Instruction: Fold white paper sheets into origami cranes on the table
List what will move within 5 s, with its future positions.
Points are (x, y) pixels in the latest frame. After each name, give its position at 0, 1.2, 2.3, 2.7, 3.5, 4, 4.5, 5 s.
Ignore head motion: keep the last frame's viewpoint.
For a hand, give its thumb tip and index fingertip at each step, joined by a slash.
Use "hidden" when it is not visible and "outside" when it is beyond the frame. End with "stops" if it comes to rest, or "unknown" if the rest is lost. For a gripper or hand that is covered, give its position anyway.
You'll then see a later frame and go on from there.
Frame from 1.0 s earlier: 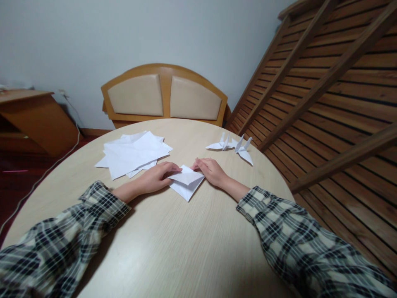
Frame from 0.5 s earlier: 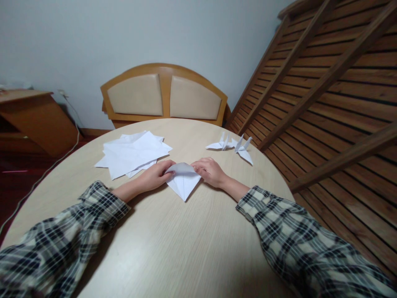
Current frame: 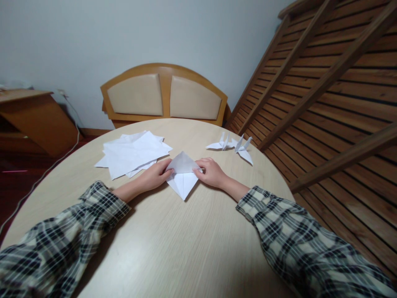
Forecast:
right hand: (194, 170)/(192, 172) (195, 166)/(193, 170) (195, 167)/(191, 170) (195, 167)/(192, 170) (192, 167)/(194, 173) (194, 161)/(197, 171) (191, 163)/(201, 172) (195, 164)/(194, 173)

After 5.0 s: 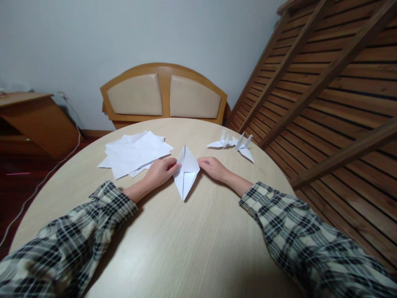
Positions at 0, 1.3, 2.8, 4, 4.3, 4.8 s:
left hand: (179, 165)/(174, 172) (180, 164)/(175, 172) (179, 163)/(176, 170) (180, 168)/(181, 157) (179, 169)/(182, 154) (179, 170)/(183, 162)
right hand: (196, 163)/(196, 171) (193, 168)/(191, 169) (189, 172)/(189, 168) (193, 170)/(189, 150) (192, 169)/(187, 153) (191, 170)/(185, 165)

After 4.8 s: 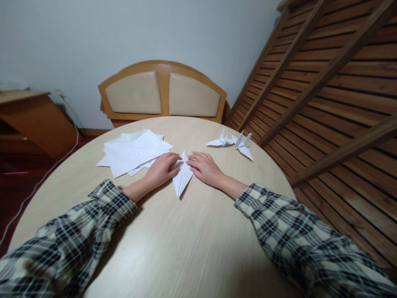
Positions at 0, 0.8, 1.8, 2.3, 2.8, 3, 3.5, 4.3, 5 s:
partly folded white origami paper: (182, 173) (182, 174) (183, 168) (183, 155) (183, 163) (184, 167) (183, 173) (184, 174) (186, 165)
left hand: (178, 169)/(182, 161) (171, 167)/(182, 166) (175, 173)/(184, 168) (178, 160)/(174, 168) (179, 160)/(175, 166) (180, 164)/(172, 171) (181, 168)/(174, 172) (181, 169)/(181, 166) (182, 176)/(182, 176)
right hand: (190, 168)/(184, 164) (195, 177)/(182, 168) (192, 169)/(185, 169) (195, 160)/(191, 166) (195, 158)/(200, 169) (193, 160)/(198, 166) (188, 170)/(190, 166) (189, 170)/(187, 169) (197, 168)/(188, 168)

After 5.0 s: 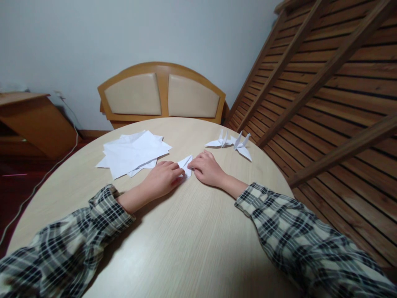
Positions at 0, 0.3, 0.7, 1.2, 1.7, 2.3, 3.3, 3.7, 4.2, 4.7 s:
partly folded white origami paper: (185, 166) (183, 166) (184, 165) (187, 171) (186, 172) (187, 173) (186, 174) stops
left hand: (181, 177)/(182, 177) (178, 175)/(178, 176) (182, 176)/(183, 167) (182, 176)/(185, 170) (182, 170)/(185, 167) (180, 179)/(179, 171) (178, 179)/(176, 173) (177, 182)/(179, 171) (173, 182)/(179, 172) (169, 177)/(180, 169)
right hand: (196, 169)/(188, 169) (197, 168)/(189, 172) (195, 174)/(186, 177) (191, 165)/(184, 159) (191, 162)/(187, 165) (190, 163)/(194, 174) stops

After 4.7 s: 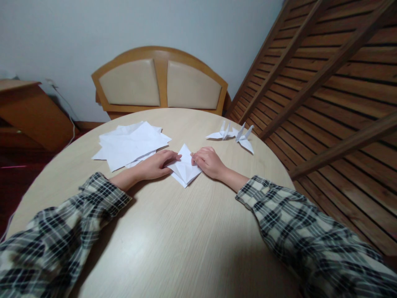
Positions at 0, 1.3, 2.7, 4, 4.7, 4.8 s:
left hand: (169, 169)/(180, 160) (172, 163)/(179, 158) (172, 150)/(175, 158) (178, 165)/(179, 159) stops
right hand: (191, 155)/(193, 166) (195, 165)/(185, 149) (197, 154)/(192, 148) (198, 153)/(193, 146) (196, 155)/(190, 148) (195, 155)/(190, 149)

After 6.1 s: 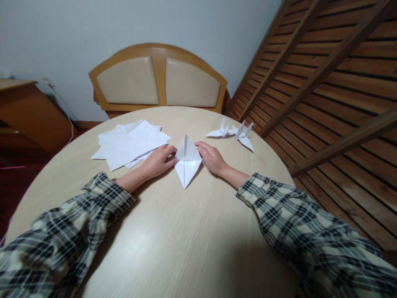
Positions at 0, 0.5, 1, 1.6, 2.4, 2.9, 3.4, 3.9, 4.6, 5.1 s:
right hand: (199, 149)/(191, 147) (198, 154)/(190, 146) (193, 157)/(189, 145) (192, 158)/(190, 155) (190, 161)/(188, 156) (192, 160)/(187, 162) (192, 161)/(186, 163) (190, 161)/(183, 158) (187, 160)/(177, 150) (189, 157)/(179, 144)

